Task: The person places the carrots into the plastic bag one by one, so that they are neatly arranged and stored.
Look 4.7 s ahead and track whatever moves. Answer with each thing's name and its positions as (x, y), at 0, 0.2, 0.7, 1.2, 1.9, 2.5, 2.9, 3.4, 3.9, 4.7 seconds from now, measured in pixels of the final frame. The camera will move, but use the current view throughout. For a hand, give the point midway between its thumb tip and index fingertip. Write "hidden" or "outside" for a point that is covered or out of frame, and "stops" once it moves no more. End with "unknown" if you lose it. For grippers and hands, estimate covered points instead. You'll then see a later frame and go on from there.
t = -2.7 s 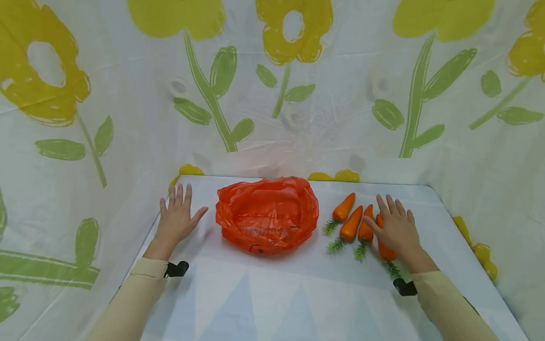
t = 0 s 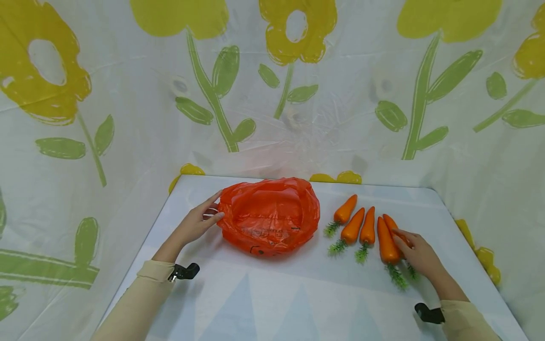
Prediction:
orange toy carrot with green leaves: (394, 230) (394, 230) (396, 234) (398, 235) (402, 237) (401, 235) (402, 235) (402, 234) (403, 235) (415, 237)
left hand: (221, 203) (222, 203) (223, 204) (226, 209) (225, 213) (227, 215) stops
right hand: (394, 236) (396, 238) (397, 240) (397, 241) (401, 241) (402, 239) (403, 237) (403, 237) (404, 236) (417, 239)

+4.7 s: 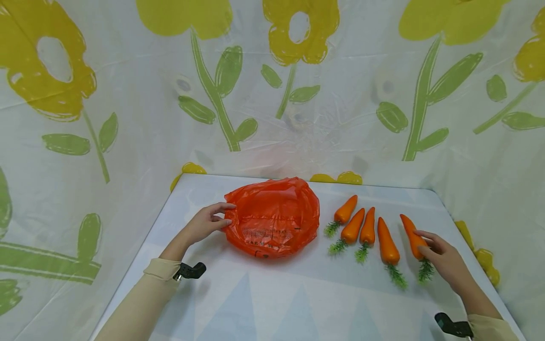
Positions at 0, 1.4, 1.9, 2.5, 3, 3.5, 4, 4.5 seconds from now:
orange toy carrot with green leaves: (415, 238) (399, 237) (392, 238) (382, 238) (375, 238) (368, 234) (357, 227) (350, 221)
right hand: (417, 239) (402, 239) (394, 238) (383, 238) (376, 238) (369, 234) (360, 231) (352, 224)

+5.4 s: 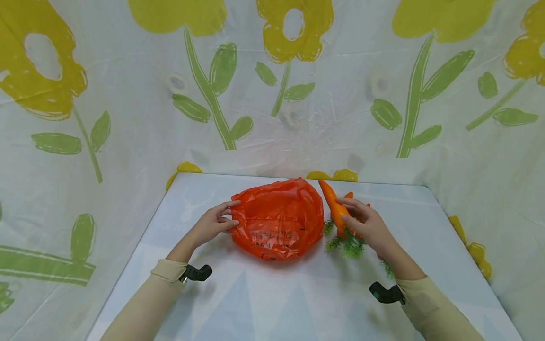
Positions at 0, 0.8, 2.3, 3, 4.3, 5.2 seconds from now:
orange toy carrot with green leaves: (336, 208) (316, 204) (293, 212) (287, 219) (281, 216) (275, 216)
right hand: (338, 209) (316, 205) (291, 213) (284, 217) (278, 212) (271, 207)

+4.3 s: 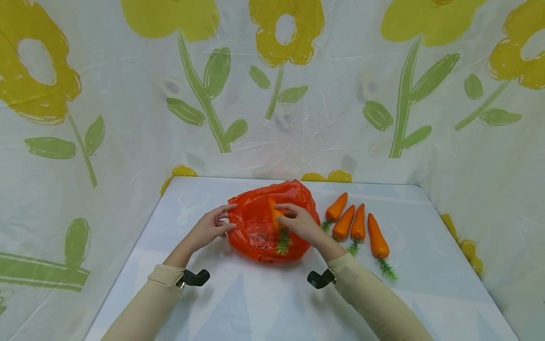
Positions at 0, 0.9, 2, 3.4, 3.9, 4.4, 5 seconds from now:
orange toy carrot with green leaves: (277, 217) (271, 217) (262, 222) (251, 229) stops
right hand: (274, 213) (266, 208) (255, 218) (247, 227) stops

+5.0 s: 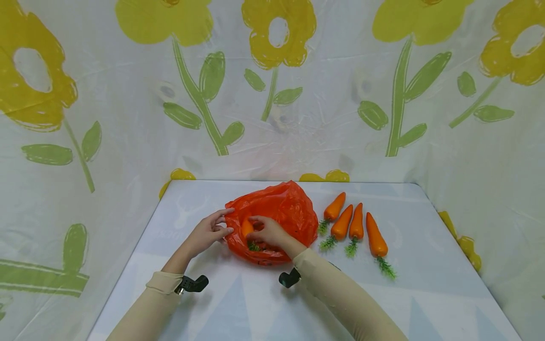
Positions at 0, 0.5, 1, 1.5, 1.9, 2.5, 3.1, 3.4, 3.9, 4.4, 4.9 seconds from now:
right hand: (244, 228) (248, 225) (252, 222) (258, 217) (260, 215) (269, 213) (279, 208) (283, 208) (291, 205) (300, 203) (309, 204)

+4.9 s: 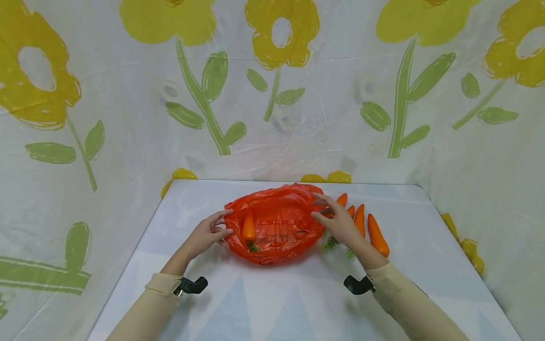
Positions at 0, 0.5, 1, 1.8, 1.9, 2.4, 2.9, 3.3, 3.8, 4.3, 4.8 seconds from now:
right hand: (311, 204) (316, 204) (320, 204) (334, 210) (336, 211) (347, 215) (355, 220) (363, 223) (372, 226) (375, 235) (374, 242)

